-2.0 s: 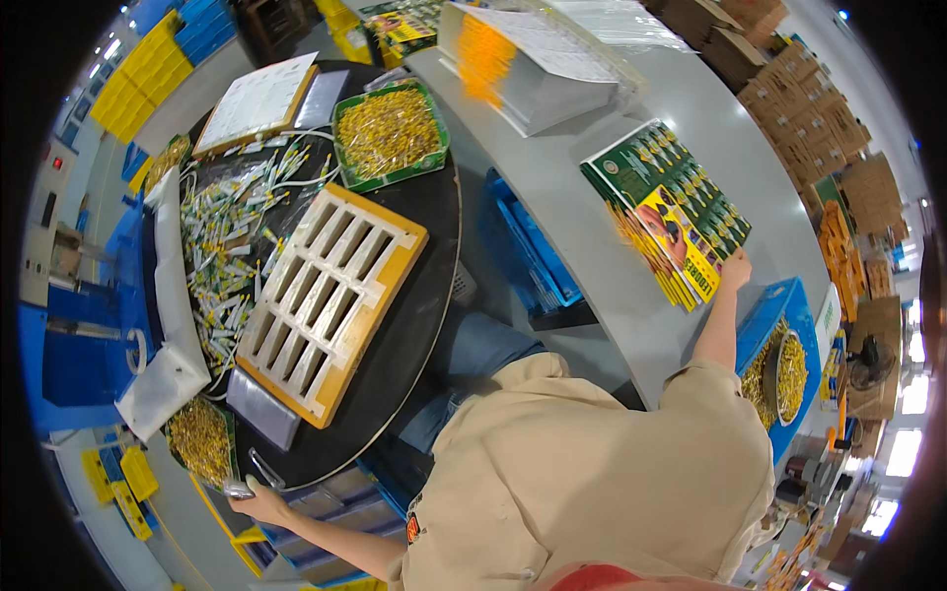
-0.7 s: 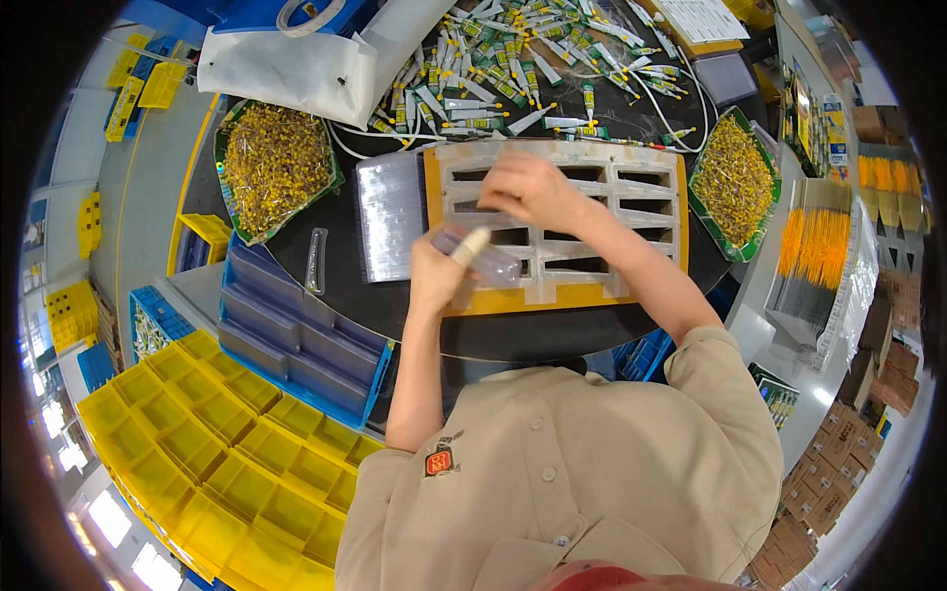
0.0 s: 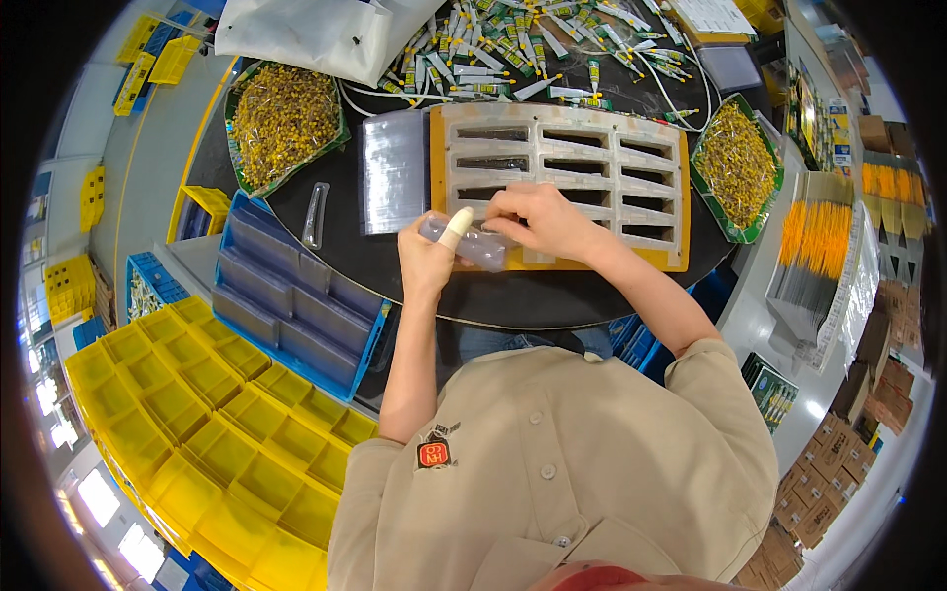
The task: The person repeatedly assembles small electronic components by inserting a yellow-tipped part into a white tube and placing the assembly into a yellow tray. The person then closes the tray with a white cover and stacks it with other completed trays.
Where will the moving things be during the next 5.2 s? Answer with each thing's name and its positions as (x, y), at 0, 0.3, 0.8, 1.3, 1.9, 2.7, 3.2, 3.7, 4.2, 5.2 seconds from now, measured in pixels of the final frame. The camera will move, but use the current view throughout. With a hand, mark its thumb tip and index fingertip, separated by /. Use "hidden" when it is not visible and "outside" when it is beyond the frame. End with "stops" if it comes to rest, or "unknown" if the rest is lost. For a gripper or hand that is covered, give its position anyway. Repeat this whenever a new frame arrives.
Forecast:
stack of clear plastic blisters: (466, 244) (467, 268) (545, 213) (559, 240) (557, 261) (617, 213) (608, 226) (274, 216) (320, 191) (315, 211)
left hand: (470, 220)/(463, 231) (471, 243)/(464, 255) (553, 192)/(540, 194) (567, 233)/(560, 224) (564, 245)/(556, 244) (626, 195)/(616, 199) (619, 198)/(606, 211) (285, 199)/(269, 193) (325, 181)/(296, 150) (511, 96)/(513, 83)
right hand: (496, 216)/(497, 204) (505, 236)/(502, 224) (565, 147)/(569, 136) (580, 185)/(579, 168) (588, 195)/(589, 183) (648, 141)/(651, 130) (635, 234)/(628, 218) (646, 141)/(655, 133) (656, 155)/(651, 145) (657, 233)/(656, 225)

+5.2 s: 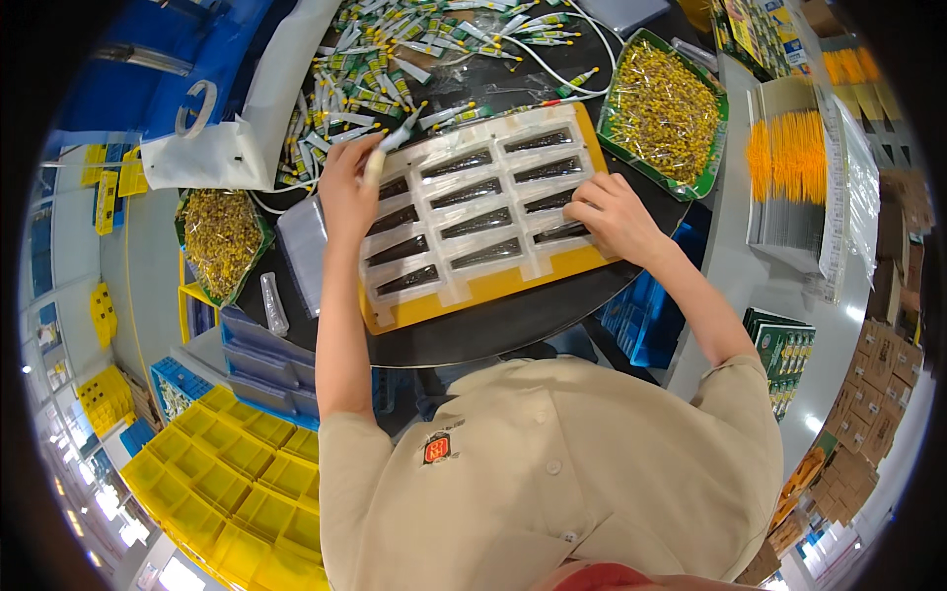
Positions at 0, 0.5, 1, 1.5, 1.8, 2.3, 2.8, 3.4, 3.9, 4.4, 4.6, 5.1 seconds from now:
white and green glue tube: (397, 136) (381, 192) stops
white and green glue tube: hidden hidden hidden (399, 175) (402, 214) (387, 222) stops
white and green glue tube: hidden hidden hidden hidden hidden hidden hidden (353, 167) (398, 249) stops
white and green glue tube: hidden hidden hidden hidden hidden hidden (459, 160) (481, 178) (467, 194) stops
white and green glue tube: hidden hidden hidden hidden hidden hidden hidden (465, 149) (446, 167) (458, 165) stops
white and green glue tube: hidden hidden hidden hidden hidden hidden hidden hidden hidden (462, 79) (545, 139) (540, 143)
white and green glue tube: hidden hidden hidden hidden hidden hidden hidden hidden hidden hidden (353, 110) (472, 200)
left hand: (385, 148)/(383, 134) (366, 185)/(361, 173) (404, 71)/(428, 49) (391, 185)/(392, 164) (400, 225)/(403, 202) (401, 282)/(400, 266) (411, 272)/(406, 264) (357, 188)/(358, 168) (384, 240)/(390, 225) (360, 144)/(370, 131) (356, 134)/(357, 108) (472, 221)/(459, 212)
right hand: (586, 224)/(578, 218) (586, 233)/(570, 219) (569, 280)/(551, 229) (592, 246)/(572, 228) (590, 229)/(563, 199) (474, 55)/(481, 42) (477, 135)/(473, 134) (503, 179)/(500, 171) (463, 170)/(446, 161) (472, 96)/(469, 81) (558, 141)/(561, 138) (482, 84)/(484, 77)

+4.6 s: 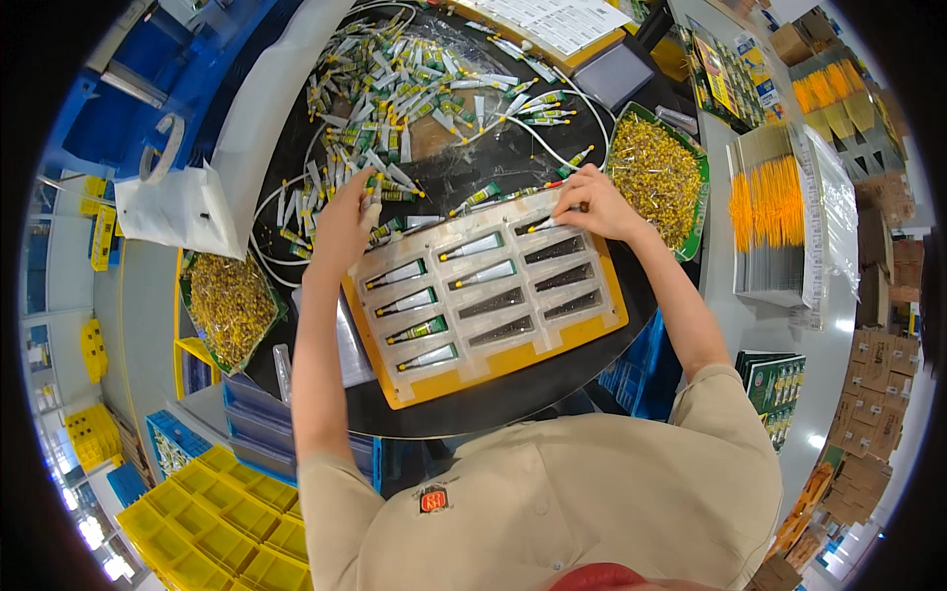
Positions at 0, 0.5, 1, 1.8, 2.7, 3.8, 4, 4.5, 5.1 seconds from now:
white and green glue tube: (373, 192) (484, 290) (487, 307) stops
white and green glue tube: hidden (502, 303) (504, 329) (498, 335) stops
white and green glue tube: hidden (482, 159) (553, 255) stops
white and green glue tube: hidden hidden (541, 121) (558, 280) (566, 284) stops
left hand: (369, 211)/(369, 185) (483, 300)/(470, 291) (495, 339)/(486, 328) (380, 323)/(377, 309) (487, 333)/(458, 286) (547, 306)/(557, 293) (558, 316)/(560, 302) (544, 288)/(553, 277) (578, 222)/(596, 212)
right hand: (559, 220)/(561, 217) (489, 166)/(491, 159) (545, 138)/(540, 127) (569, 276)/(569, 270) (589, 250)/(587, 240) (671, 240)/(689, 225) (661, 230)/(683, 216) (661, 232)/(673, 227) (663, 233)/(677, 227)

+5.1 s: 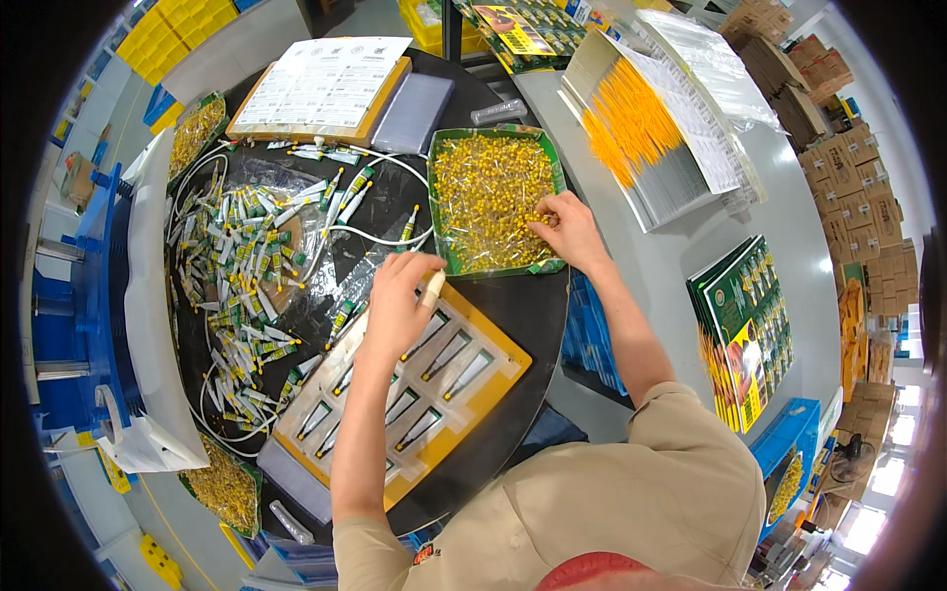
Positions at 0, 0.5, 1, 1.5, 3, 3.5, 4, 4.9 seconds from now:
bunch of yellow-tipped nozzles: (545, 220) (525, 166) (522, 160) (484, 184) (372, 391) (397, 319) (441, 314) (423, 412)
left hand: (428, 286)/(438, 268) (533, 191)/(521, 131) (534, 184)/(520, 129) (477, 197)/(476, 159) (360, 435)/(359, 417) (321, 415)/(319, 404) (359, 394)/(358, 381) (363, 448)/(362, 436)
right hand: (532, 228)/(542, 213) (524, 174)/(519, 164) (522, 167)/(516, 162) (485, 182)/(480, 173) (385, 394)/(380, 389) (403, 319)/(400, 313) (452, 318)/(447, 312) (430, 412)/(424, 409)

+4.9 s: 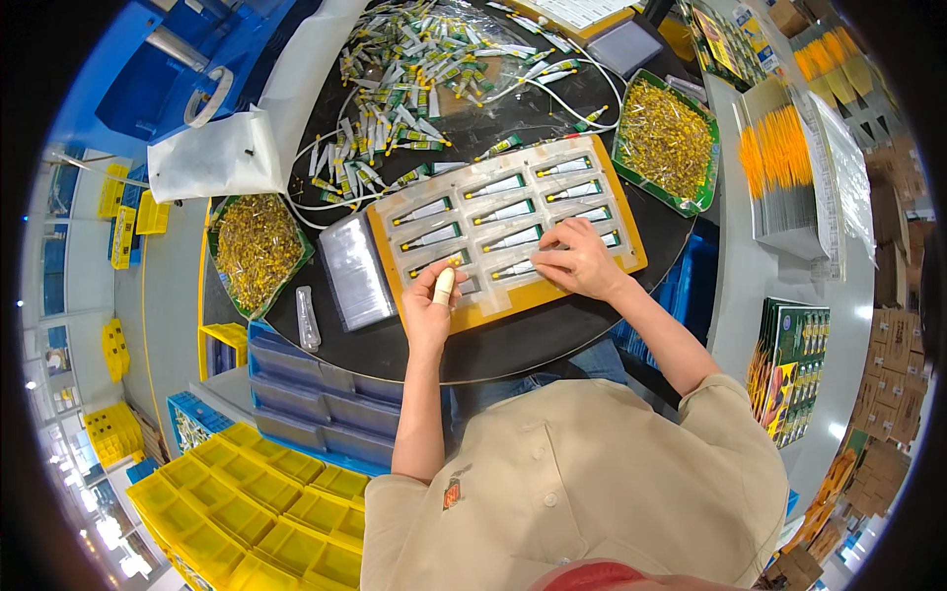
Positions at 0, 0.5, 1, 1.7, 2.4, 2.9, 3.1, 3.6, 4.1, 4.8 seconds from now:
bunch of yellow-tipped nozzles: (534, 262) (482, 278) (453, 236) (514, 179) (506, 199) (575, 169) hidden hidden hidden hidden
left hand: (448, 271)/(453, 260) (479, 288)/(484, 283) (463, 304)/(469, 289) (442, 281)/(452, 251) (461, 305)/(452, 263) (447, 309)/(445, 269) (431, 290)/(424, 253) (546, 310)/(545, 266) (590, 240)/(593, 203) (547, 282)/(525, 239)
right hand: (539, 265)/(537, 259) (487, 292)/(473, 276) (460, 238)/(459, 231) (522, 178)/(519, 172) (508, 203)/(513, 197) (572, 170)/(577, 168) (561, 186)/(564, 186) (643, 120)/(645, 116) (581, 185)/(585, 179) (592, 220)/(583, 205)

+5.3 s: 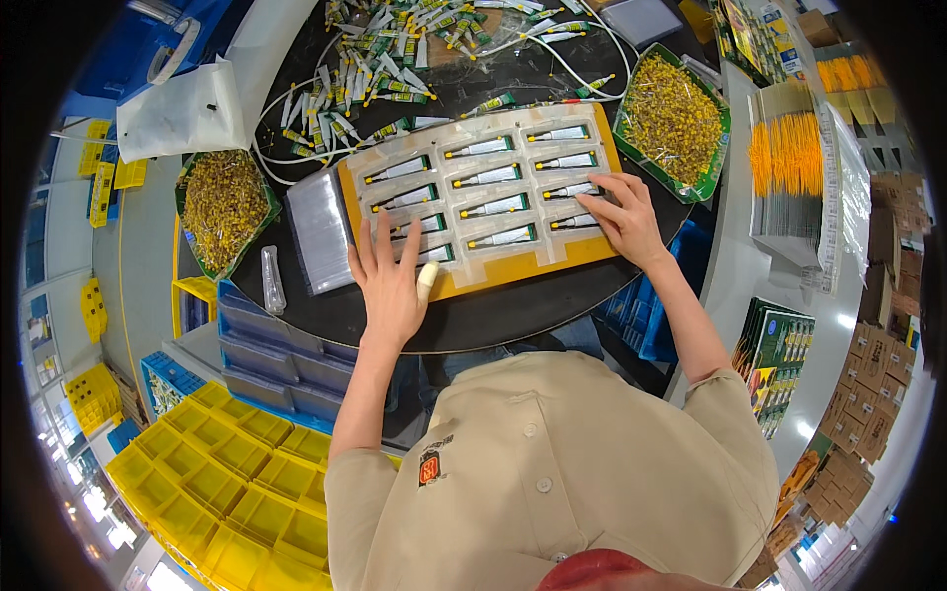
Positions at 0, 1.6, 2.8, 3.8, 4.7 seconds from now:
white printed backing card: hidden (637, 105) (470, 234) (537, 209) hidden
white printed backing card: hidden hidden outside outside (497, 265)
yellow slotted mold tray: (485, 199) (485, 199) (463, 200) (523, 179) hidden
left hand: (429, 265)/(417, 224) (307, 257)/(285, 227) (435, 198)/(419, 160) (358, 322)/(365, 314) (403, 385)/(418, 344)
right hand: (597, 211)/(584, 198) (768, 246)/(763, 221) (679, 205)/(669, 194) (570, 189)/(564, 156) (445, 248)/(428, 245)

